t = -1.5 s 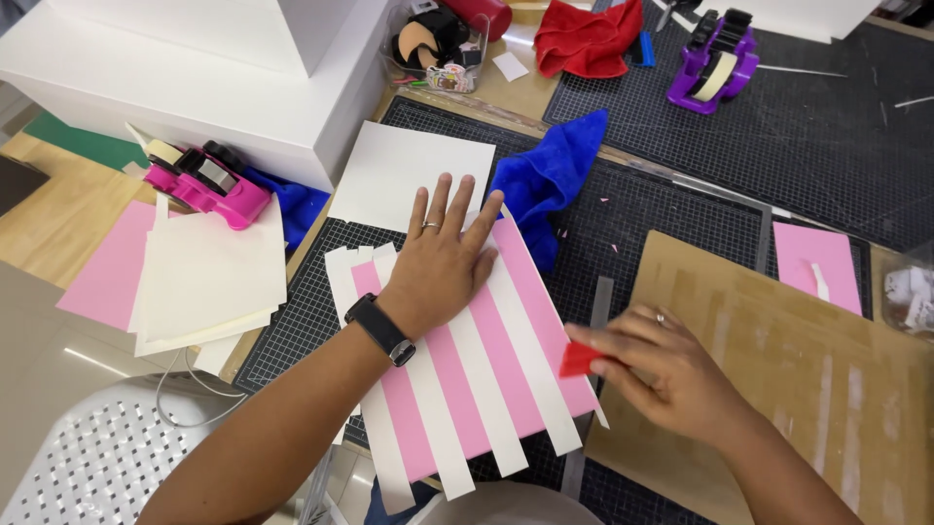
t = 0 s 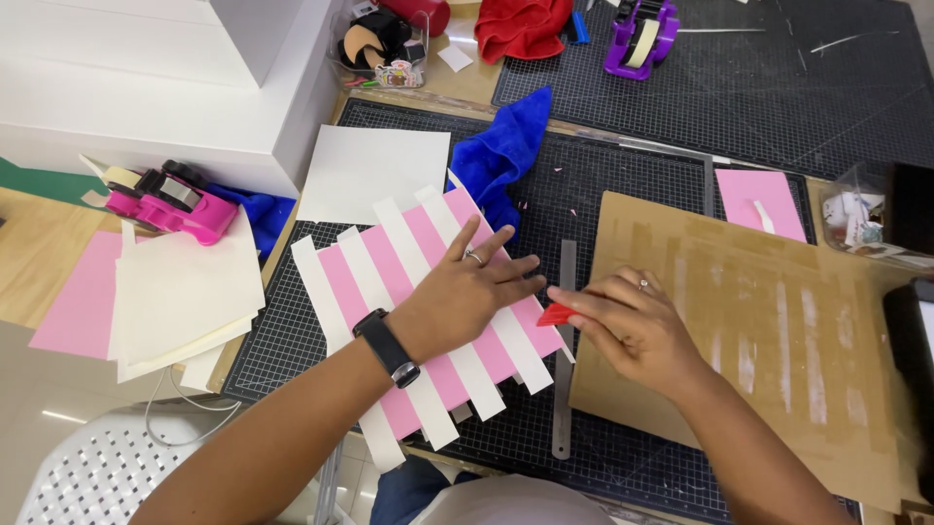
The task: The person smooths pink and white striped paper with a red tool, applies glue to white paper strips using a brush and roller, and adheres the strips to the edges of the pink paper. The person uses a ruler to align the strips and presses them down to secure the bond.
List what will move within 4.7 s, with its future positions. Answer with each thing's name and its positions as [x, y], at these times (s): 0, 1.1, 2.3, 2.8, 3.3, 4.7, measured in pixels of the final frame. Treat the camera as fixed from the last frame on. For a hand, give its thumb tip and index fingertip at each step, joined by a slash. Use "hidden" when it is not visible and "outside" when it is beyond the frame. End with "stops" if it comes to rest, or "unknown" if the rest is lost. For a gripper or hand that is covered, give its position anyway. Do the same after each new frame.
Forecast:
red plastic scraper: [556, 314] [468, 168] [556, 317] [467, 171] [588, 360] [604, 393]
pink box with white stripes: [430, 314] [435, 311] [438, 313] [431, 312] [422, 309] [498, 291]
left hand: [509, 293]/[542, 282] [479, 278]/[475, 234] [481, 279]/[483, 234] [478, 280]/[477, 235] [524, 318]/[545, 288] [501, 342]/[540, 335]
right hand: [573, 319]/[555, 293] [465, 173]/[450, 146] [568, 313]/[544, 299] [470, 178]/[457, 155] [588, 361]/[600, 341] outside

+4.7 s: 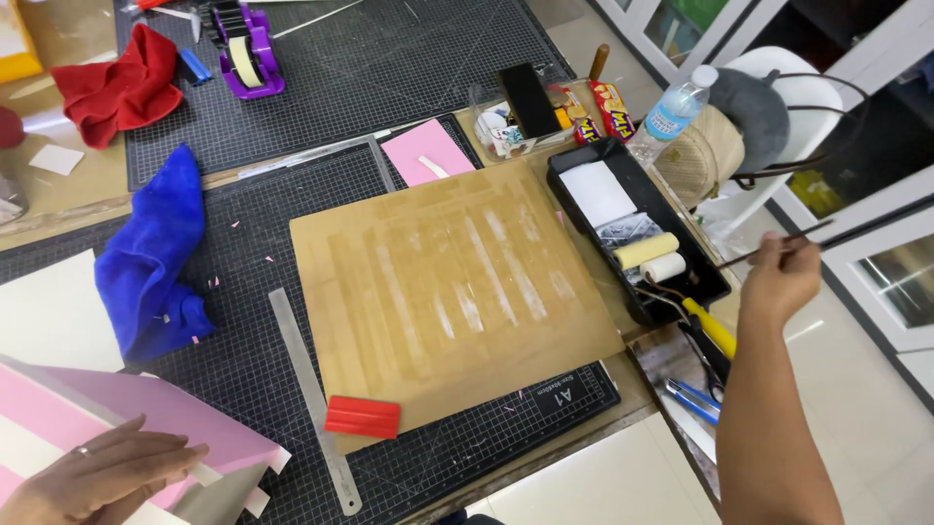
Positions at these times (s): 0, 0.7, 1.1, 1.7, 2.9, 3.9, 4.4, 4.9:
pink box with white stripes: [102, 445] [44, 518] outside outside outside outside outside outside
long brown glue brush: [776, 244] [656, 203] [596, 261] outside outside [624, 334] [782, 303] hidden
left hand: [160, 484]/[198, 448] [171, 486]/[208, 457] [165, 479]/[206, 454] [163, 470]/[194, 439] [152, 483]/[194, 425] [160, 520]/[167, 495] outside/[184, 493] [162, 524]/[181, 503]
right hand: [777, 232]/[780, 252] [653, 194]/[660, 214] [639, 264]/[621, 266] outside outside [687, 372]/[664, 350] [770, 289]/[753, 303] [582, 298]/[572, 292]

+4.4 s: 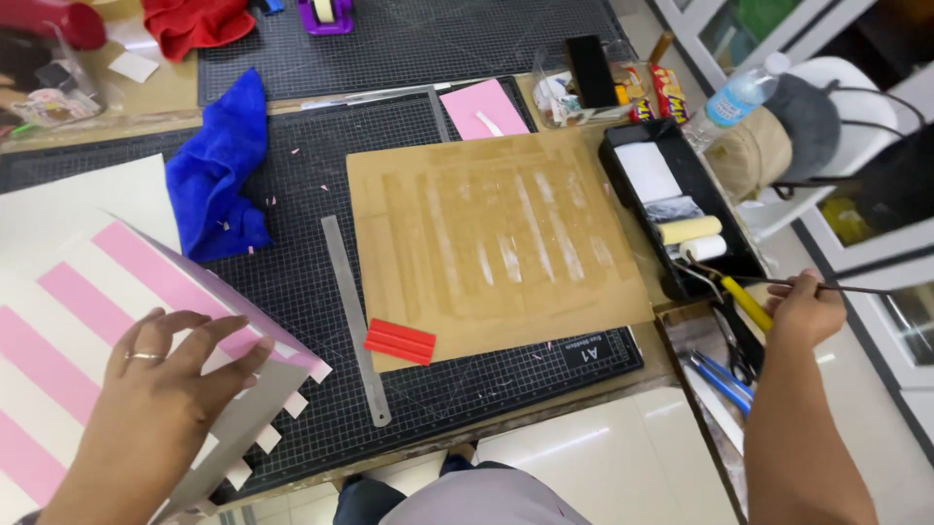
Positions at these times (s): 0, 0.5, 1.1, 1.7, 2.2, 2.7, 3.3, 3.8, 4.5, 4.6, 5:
red plastic scraper: [400, 341] [400, 341] [384, 316] [238, 314] [245, 322] [245, 326] [275, 301] [279, 299] [274, 298] [277, 299] [287, 307]
pink box with white stripes: [131, 372] [111, 376] [89, 376] [76, 382] [82, 378] [76, 382] [78, 380] stops
left hand: [234, 388]/[263, 351] [248, 366]/[263, 354] [256, 360]/[269, 314] [225, 377]/[214, 320] [232, 369]/[209, 307] [227, 372]/[201, 308] [242, 367]/[218, 309] [242, 356]/[212, 305] [242, 354]/[255, 339] [241, 354]/[256, 341] [243, 361]/[258, 349]
right hand: [808, 272]/[788, 284] [623, 258]/[614, 251] [392, 325]/[388, 297] [259, 316]/[222, 300] [265, 319]/[246, 307] [266, 321]/[243, 310] [282, 305]/[273, 290] [286, 305]/[286, 289] [281, 301]/[275, 283] [284, 301]/[276, 284] [292, 314]/[286, 294]

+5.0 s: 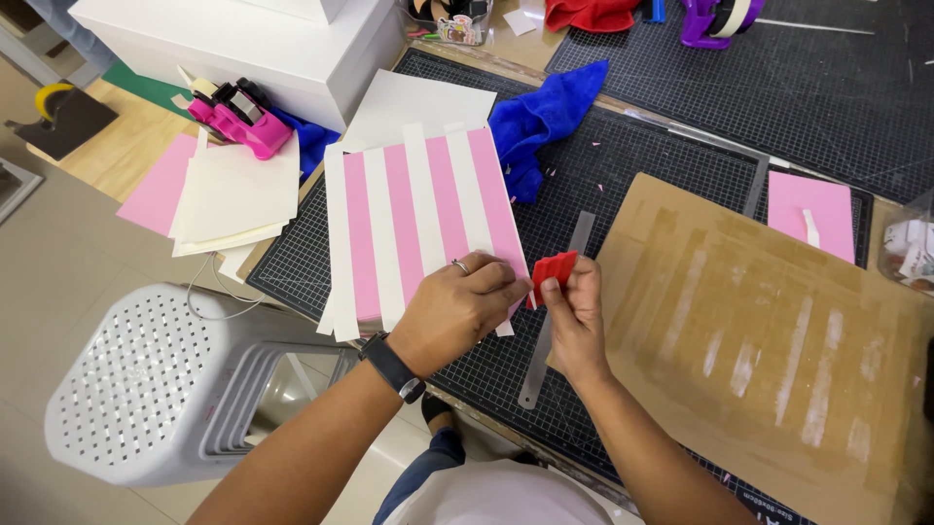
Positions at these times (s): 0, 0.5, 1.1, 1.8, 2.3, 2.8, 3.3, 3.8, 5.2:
red plastic scraper: [553, 273] [550, 264] [577, 264] [539, 274] [533, 290] [535, 292] [536, 293] [556, 289] [602, 344]
left hand: [515, 293]/[525, 291] [507, 289]/[504, 285] [500, 295]/[512, 286] [509, 294]/[526, 270] [504, 292]/[528, 270] [516, 290]/[531, 283] [521, 293]/[529, 290] [508, 296]/[517, 288] [456, 298]/[446, 294]
right hand: [550, 280]/[555, 262] [550, 269]/[558, 253] [576, 263]/[581, 239] [529, 268]/[530, 231] [527, 273]/[524, 244] [533, 275]/[527, 252] [534, 276]/[532, 250] [545, 279]/[555, 252] [598, 341]/[615, 311]

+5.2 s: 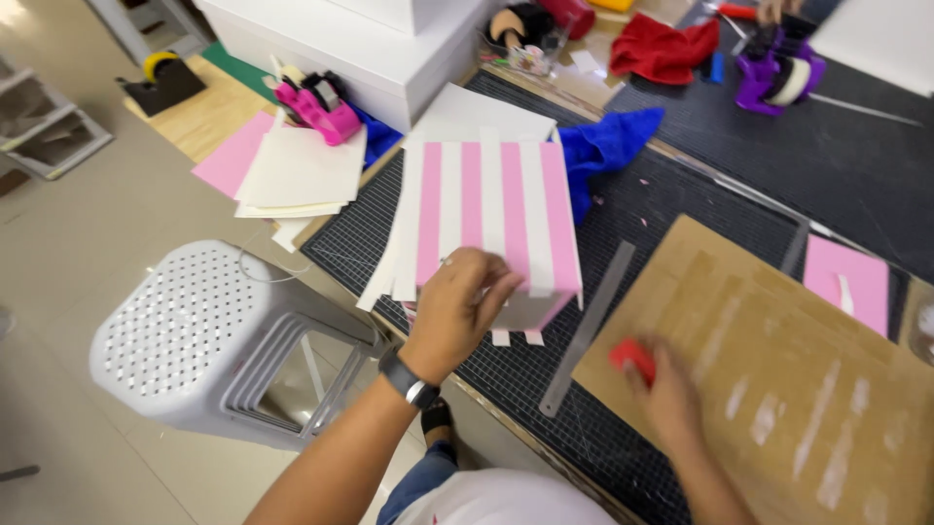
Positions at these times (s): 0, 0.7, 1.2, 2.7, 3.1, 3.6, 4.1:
red plastic scraper: [632, 359] [600, 437] stops
pink box with white stripes: [492, 233] [485, 225] [461, 217] [474, 220] [489, 229] [501, 238] [498, 241]
left hand: [515, 281]/[506, 276] [361, 235]/[375, 273] [408, 193]/[359, 152] [409, 312]/[392, 234] [405, 298]/[387, 239] [413, 289]/[385, 241] [403, 282]/[395, 235]
right hand: [624, 360]/[643, 336] [602, 325]/[611, 318] [536, 244]/[545, 241] [518, 206]/[574, 189] [526, 212]/[579, 194] [575, 250]/[617, 222] [706, 320]/[742, 295]

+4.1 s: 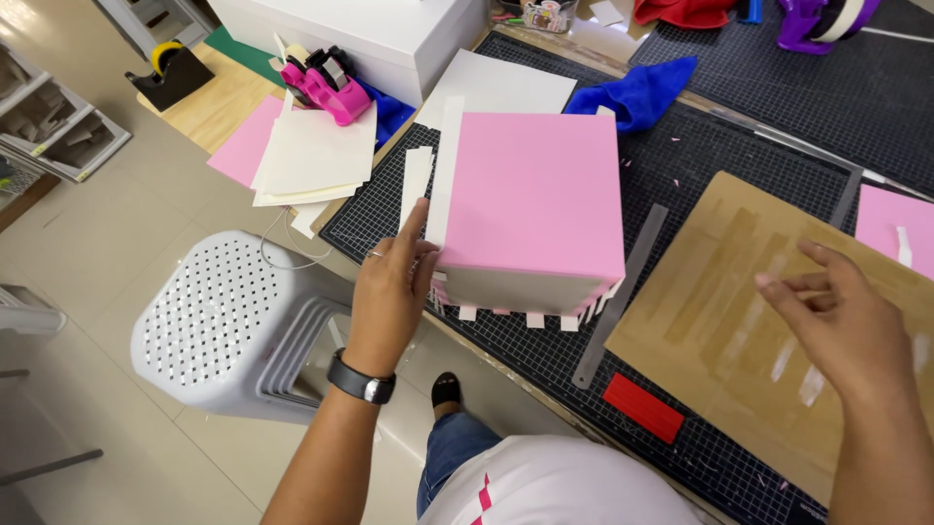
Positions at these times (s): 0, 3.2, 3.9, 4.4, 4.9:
pink box with white stripes: [528, 207] [531, 216] [531, 216] [544, 205] [551, 207]
long brown glue brush: hidden outside outside [674, 306] [518, 263]
left hand: [432, 255]/[422, 205] [700, 125]/[713, 85] [447, 257]/[446, 205] [433, 254]/[441, 204] [424, 248]/[435, 197]
right hand: [761, 278]/[799, 248] outside unknown

